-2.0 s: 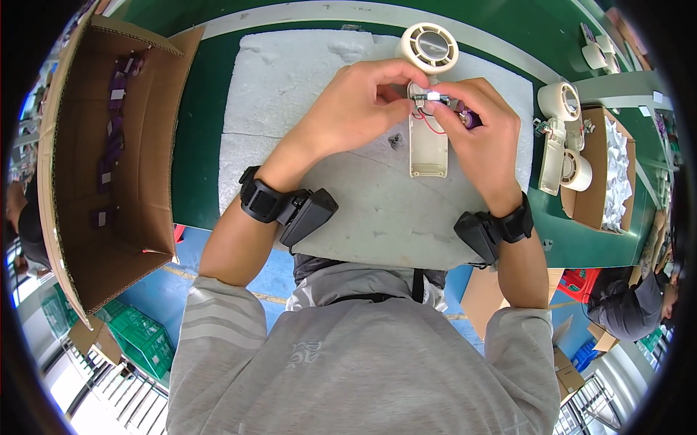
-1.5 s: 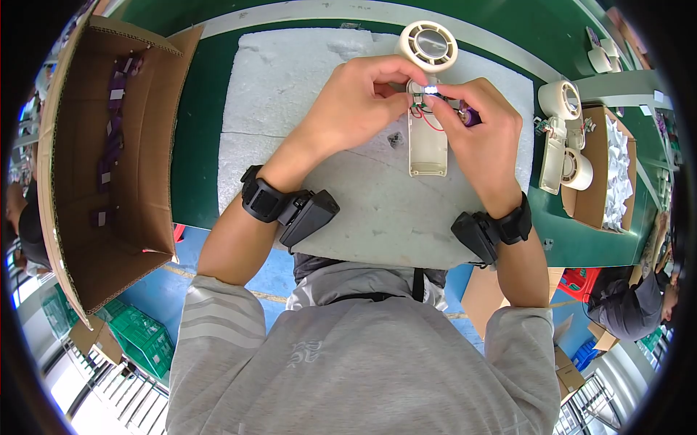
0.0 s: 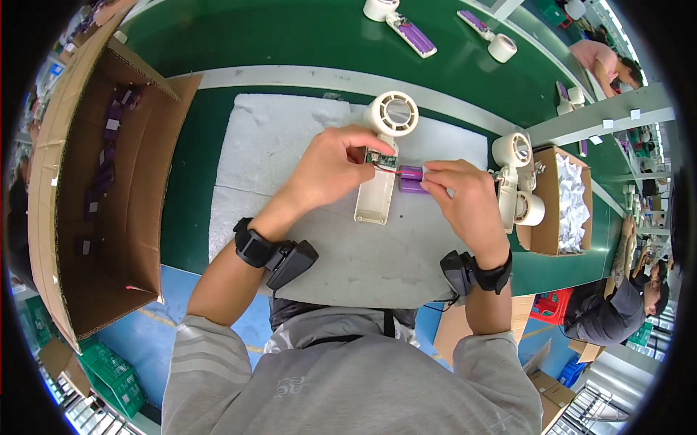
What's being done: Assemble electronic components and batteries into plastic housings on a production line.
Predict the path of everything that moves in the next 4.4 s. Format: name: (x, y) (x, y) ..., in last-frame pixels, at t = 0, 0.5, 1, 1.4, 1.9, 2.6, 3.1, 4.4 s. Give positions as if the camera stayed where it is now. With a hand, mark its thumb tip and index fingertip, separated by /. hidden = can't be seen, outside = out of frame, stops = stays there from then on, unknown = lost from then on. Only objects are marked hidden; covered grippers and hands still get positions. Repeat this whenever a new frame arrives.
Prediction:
cream handheld fan housing: (383, 156) (370, 146) (368, 140) (372, 139) (382, 145) (374, 145) (374, 144) (386, 142)
purple battery pack: (414, 179) (408, 174) (406, 171) (415, 170) (423, 175) (412, 205) (402, 206) (388, 186)
left hand: (365, 171)/(387, 155) (365, 162)/(385, 149) (363, 159)/(382, 145) (364, 160)/(383, 146) (371, 164)/(388, 148) (372, 162)/(386, 140) (375, 159)/(386, 140) (373, 153)/(387, 140)
right hand: (426, 183)/(431, 175) (429, 180)/(433, 177) (424, 179)/(428, 176) (432, 178)/(435, 171) (538, 174)/(548, 155) (419, 208)/(391, 157) (396, 242)/(392, 167) (385, 220)/(384, 178)

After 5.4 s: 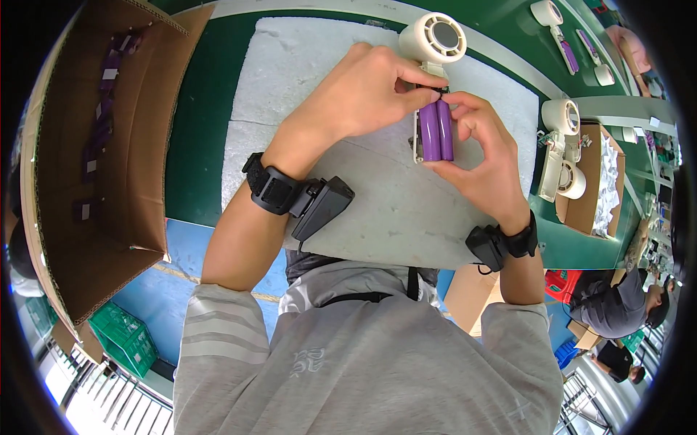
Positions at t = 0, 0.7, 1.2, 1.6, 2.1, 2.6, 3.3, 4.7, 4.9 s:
cream handheld fan housing: (432, 85) (434, 80) (425, 85) (428, 87) (483, 1) stops
purple battery pack: (436, 132) (434, 121) (426, 127) (428, 129) (481, 16) stops
cream handheld fan housing: (554, 147) (554, 147) (554, 147) (554, 147) (554, 147) (554, 147) (554, 147) (438, 73) (440, 76)
purple battery pack: hidden hidden hidden hidden hidden hidden (469, 78) (432, 71) (426, 74)
left hand: (424, 98)/(437, 83) (436, 119)/(448, 88) (426, 122)/(438, 85) (427, 119)/(444, 80) outside (132, 91)/(112, 100) (515, 162)/(552, 99) (365, 67)/(364, 59) (380, 76)/(377, 67)
right hand: (433, 158)/(465, 139) (427, 163)/(443, 97) (427, 165)/(434, 102) (429, 159)/(437, 102) (453, 101)/(456, 73) (445, 96)/(448, 79) (448, 79)/(429, 63) (420, 85)/(435, 63) (416, 91)/(429, 63)

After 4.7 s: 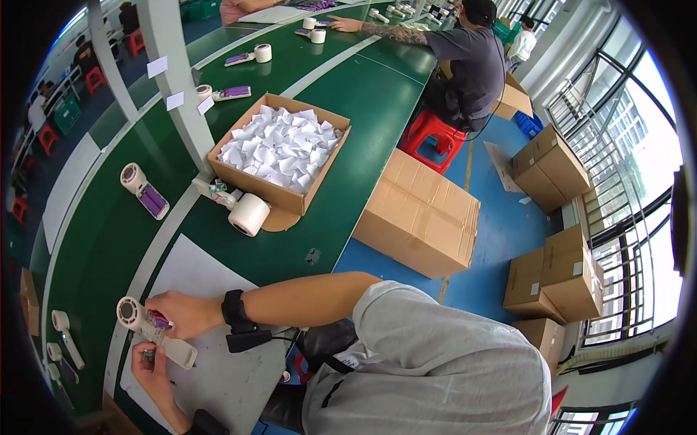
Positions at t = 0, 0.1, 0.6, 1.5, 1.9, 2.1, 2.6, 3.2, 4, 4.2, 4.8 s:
cream handheld fan housing: (155, 332) (155, 334) (150, 335) (166, 334) (170, 327) (170, 325) (169, 332) stops
purple battery pack: (160, 321) (163, 322) (177, 354) (184, 336) (183, 322) (177, 303) (189, 330) (200, 332) stops
left hand: (159, 350)/(153, 349) (162, 350)/(157, 349) (170, 357)/(165, 351) (173, 355)/(169, 344) (177, 346)/(170, 337) (177, 345)/(171, 342) (178, 344)/(173, 347) (173, 341)/(175, 339) (175, 352)/(162, 338) (175, 352)/(163, 339) (172, 351)/(158, 328)
right hand: (168, 333)/(155, 317) (173, 332)/(156, 318) (185, 356)/(168, 346) (185, 344)/(171, 338) (184, 338)/(170, 332) (171, 315)/(159, 305) (171, 320)/(154, 324) (177, 336)/(174, 330) (180, 340)/(182, 335) (180, 339)/(181, 335) (175, 332)/(168, 325)

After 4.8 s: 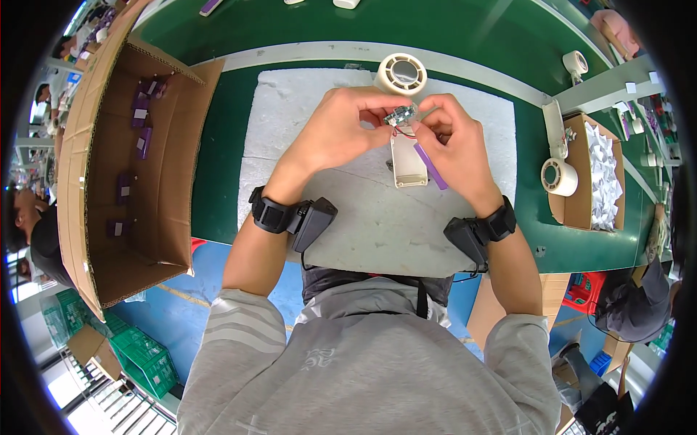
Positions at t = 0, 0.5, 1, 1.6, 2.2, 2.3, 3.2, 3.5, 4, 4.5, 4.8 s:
purple battery pack: (431, 163) (436, 154) (435, 147) (444, 153) (439, 145) (438, 145) (438, 149) (442, 170) (447, 143) (435, 144) (437, 142)
left hand: (385, 129)/(409, 103) (389, 127)/(399, 107) (386, 121)/(398, 105) (393, 137)/(408, 115) (393, 128)/(409, 105) (393, 128)/(409, 105) (393, 122)/(412, 102) (389, 121)/(412, 111) (399, 127)/(418, 110) (395, 131)/(411, 113) (393, 127)/(411, 111)
right hand: (412, 126)/(414, 113) (408, 127)/(410, 99) (409, 123)/(409, 97) (416, 130)/(414, 113) (417, 121)/(419, 106) (417, 122)/(419, 107) (419, 119)/(420, 106) (416, 128)/(419, 102) (440, 151)/(440, 122) (448, 150)/(455, 147) (451, 148)/(455, 142)

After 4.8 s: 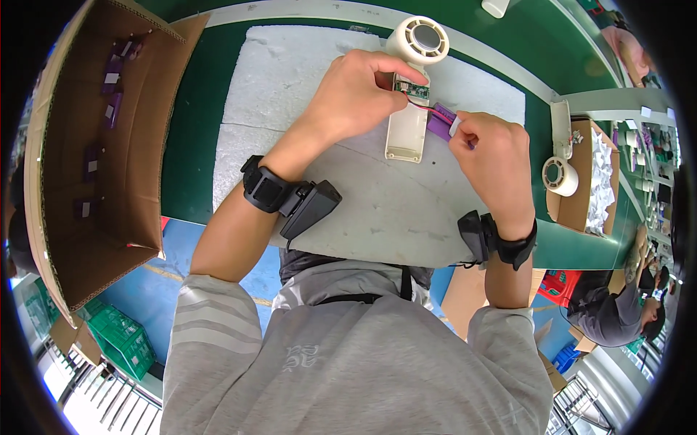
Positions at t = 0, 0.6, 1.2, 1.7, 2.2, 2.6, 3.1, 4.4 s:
purple battery pack: (443, 123) (441, 122) (447, 123) (450, 127) (438, 159) (428, 163) (409, 147) (414, 132)
left hand: (398, 100)/(419, 85) (397, 99)/(421, 83) (395, 98)/(416, 80) (392, 96)/(415, 79) (403, 106)/(422, 87) (412, 104)/(424, 85) (410, 97)/(423, 84) (410, 96)/(428, 82)
right hand: (458, 131)/(463, 125) (457, 130)/(462, 134) (470, 129)/(473, 120) (458, 129)/(465, 92) (455, 185)/(420, 106) (432, 191)/(425, 118) (409, 177)/(413, 127) (416, 166)/(423, 129)

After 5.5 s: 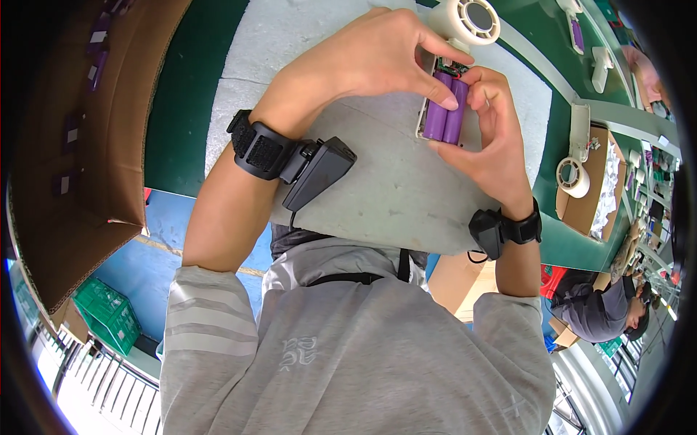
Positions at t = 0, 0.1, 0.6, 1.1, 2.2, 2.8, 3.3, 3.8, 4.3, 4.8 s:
cream handheld fan housing: (452, 65) (452, 64) (452, 62) (455, 68) (465, 86) outside stops
purple battery pack: (445, 109) (446, 106) (444, 100) (444, 107) (454, 125) outside stops
purple battery pack: hidden hidden hidden hidden hidden hidden hidden outside (430, 4) (446, 17)
cream handheld fan housing: (575, 159) (575, 159) (575, 159) (575, 159) (575, 159) (575, 159) (575, 159) (570, 161) (589, 151) (596, 128)
left hand: (455, 101)/(469, 64) (459, 100)/(472, 63) (456, 103)/(472, 66) (451, 102)/(465, 67) (455, 114)/(481, 79) outside (122, 40)/(112, 44) outside outside outside
right hand: (435, 138)/(470, 103) (438, 137)/(473, 105) (438, 134)/(463, 90) (444, 129)/(472, 78) (446, 148)/(459, 98) (475, 85)/(482, 62) (473, 68)/(482, 54) (560, 102)/(583, 89) (575, 113)/(576, 93) (602, 126)/(606, 113)

